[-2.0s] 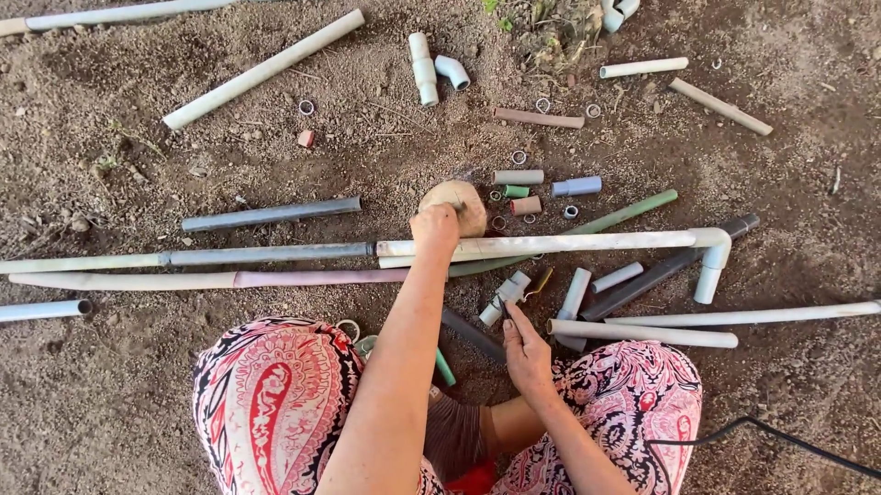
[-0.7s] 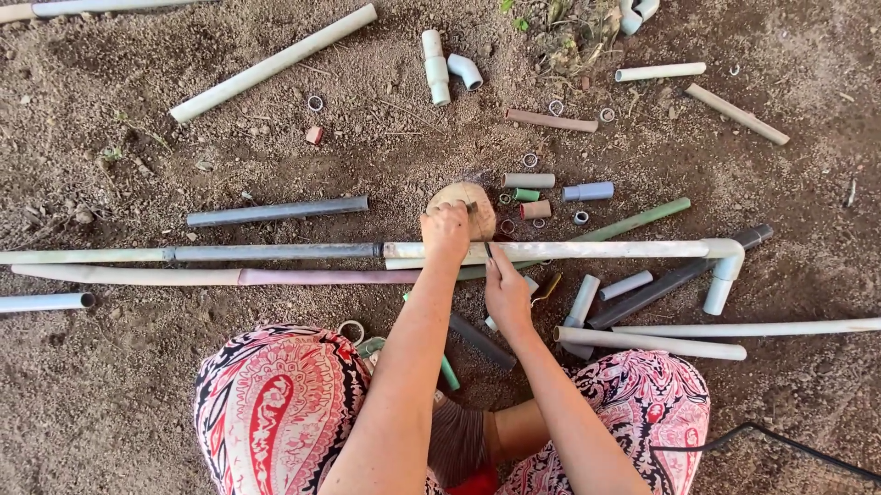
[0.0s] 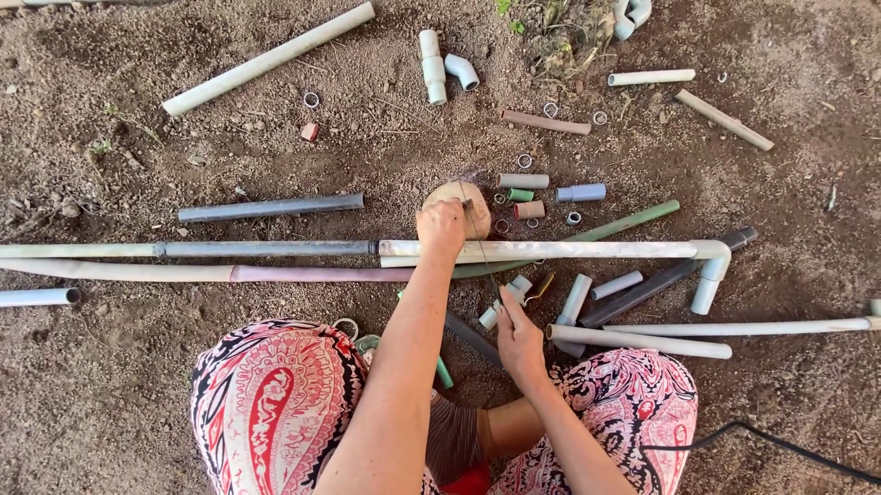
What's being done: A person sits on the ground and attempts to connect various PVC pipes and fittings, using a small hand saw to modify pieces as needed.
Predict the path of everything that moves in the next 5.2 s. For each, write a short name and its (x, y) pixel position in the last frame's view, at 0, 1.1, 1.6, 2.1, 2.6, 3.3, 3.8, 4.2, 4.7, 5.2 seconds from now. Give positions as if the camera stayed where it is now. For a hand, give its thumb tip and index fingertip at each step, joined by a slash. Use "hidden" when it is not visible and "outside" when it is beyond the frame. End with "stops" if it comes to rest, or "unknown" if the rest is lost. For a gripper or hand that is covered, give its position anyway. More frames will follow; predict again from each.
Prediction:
thin hacksaw blade: (480, 246) (479, 245) (474, 220) (474, 218) (483, 244) (476, 220) (485, 245) (465, 196) (480, 237) (478, 225)
right hand: (503, 309)/(504, 287) (497, 300)/(496, 275) (491, 260)/(489, 239) (484, 255)/(485, 234) (506, 299)/(506, 277) (488, 254)/(490, 231) (508, 301)/(507, 279) (476, 221)/(475, 202) (497, 286)/(499, 262) (494, 260)/(492, 240)

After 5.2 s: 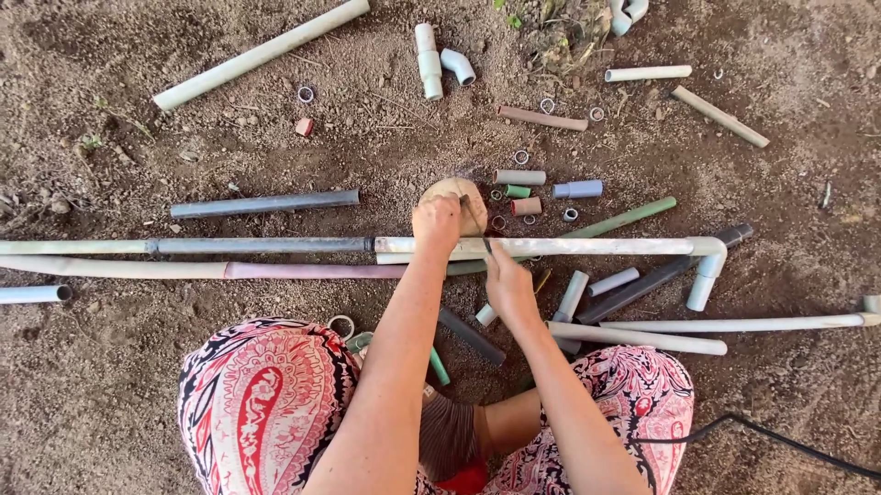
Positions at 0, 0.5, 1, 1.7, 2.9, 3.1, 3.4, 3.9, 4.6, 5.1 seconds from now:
thin hacksaw blade: (475, 220) (466, 199) (480, 245) (460, 200) (461, 198) (467, 209) (479, 240) (470, 209) (473, 228) (476, 226)
right hand: (491, 256)/(488, 235) (479, 238)/(482, 216) (501, 303)/(503, 277) (472, 232)/(475, 203) (470, 231)/(474, 207) (478, 250)/(482, 223) (494, 291)/(498, 266) (484, 246)/(487, 222) (488, 277)/(492, 250) (488, 266)/(491, 245)

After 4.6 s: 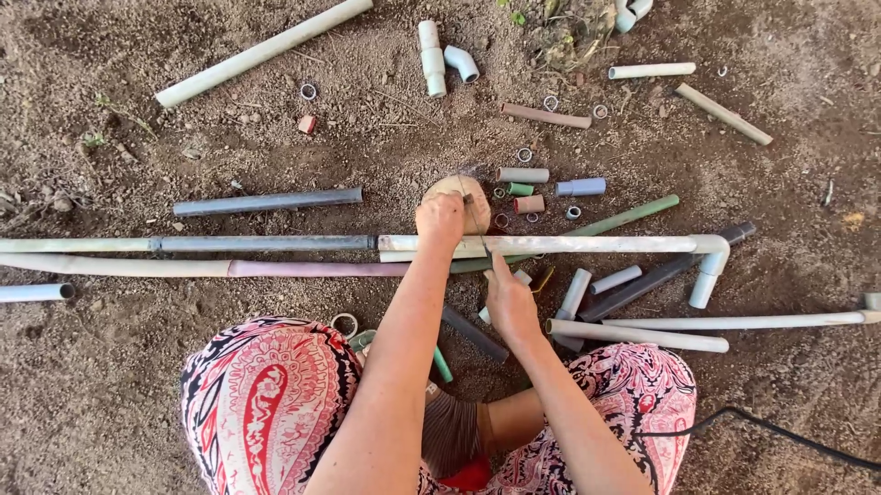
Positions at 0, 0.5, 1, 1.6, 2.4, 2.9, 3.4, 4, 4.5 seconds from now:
thin hacksaw blade: (478, 228) (480, 226) (469, 197) (485, 237) (464, 193) (479, 231) (478, 221) (473, 210) (485, 235)
right hand: (492, 276)/(496, 249) (492, 265)/(496, 244) (478, 238)/(486, 206) (504, 292)/(508, 268) (477, 225)/(482, 199) (494, 279)/(500, 252) (491, 262)/(496, 241) (484, 252)/(491, 225) (503, 290)/(507, 267)

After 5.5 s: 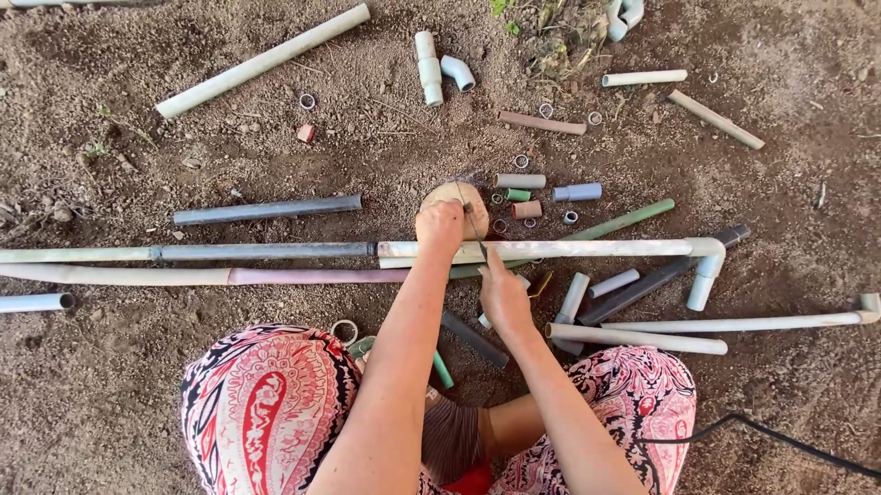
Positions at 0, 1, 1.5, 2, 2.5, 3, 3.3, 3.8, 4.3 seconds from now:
thin hacksaw blade: (474, 226) (467, 207) (480, 240) (469, 204) (471, 218) (481, 237) (471, 212) (473, 223) (480, 235)
right hand: (486, 269)/(492, 246) (478, 247)/(486, 222) (500, 300)/(505, 273) (480, 238)/(485, 217) (482, 256)/(488, 235) (497, 286)/(502, 264) (481, 250)/(489, 226) (485, 266)/(490, 243) (492, 280)/(499, 260)

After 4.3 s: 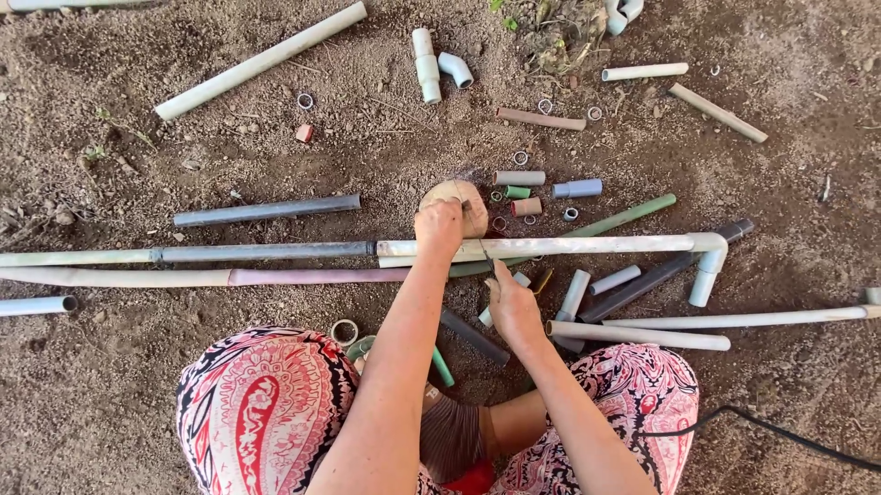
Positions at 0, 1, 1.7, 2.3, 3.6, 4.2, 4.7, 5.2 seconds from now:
thin hacksaw blade: (478, 235) (479, 243) (464, 203) (465, 207) (466, 210) (475, 242) (477, 237) (468, 224)
right hand: (491, 281)/(498, 259) (495, 298)/(502, 273) (475, 237)/(478, 213) (473, 252)/(482, 218) (476, 250)/(481, 227) (489, 293)/(495, 269) (489, 288)/(496, 268) (473, 254)/(479, 238)

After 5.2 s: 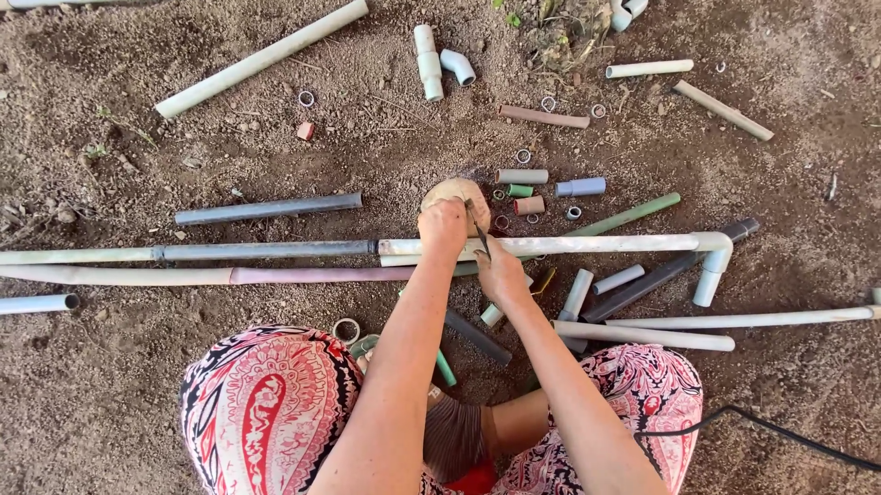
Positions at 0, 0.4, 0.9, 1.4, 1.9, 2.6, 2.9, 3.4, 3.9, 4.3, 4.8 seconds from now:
thin hacksaw blade: (474, 220) (474, 219) (480, 237) (477, 231) (472, 210) (484, 241) (474, 213) (476, 219) (482, 241) (478, 217) (473, 218)
right hand: (478, 251)/(485, 234) (481, 249)/(484, 224) (496, 290)/(498, 263) (493, 282)/(496, 259) (484, 249)/(488, 226) (502, 297)/(504, 269) (486, 251)/(488, 228) (486, 263)/(490, 237) (499, 295)/(502, 266) (490, 256)/(490, 235) (480, 256)/(486, 228)

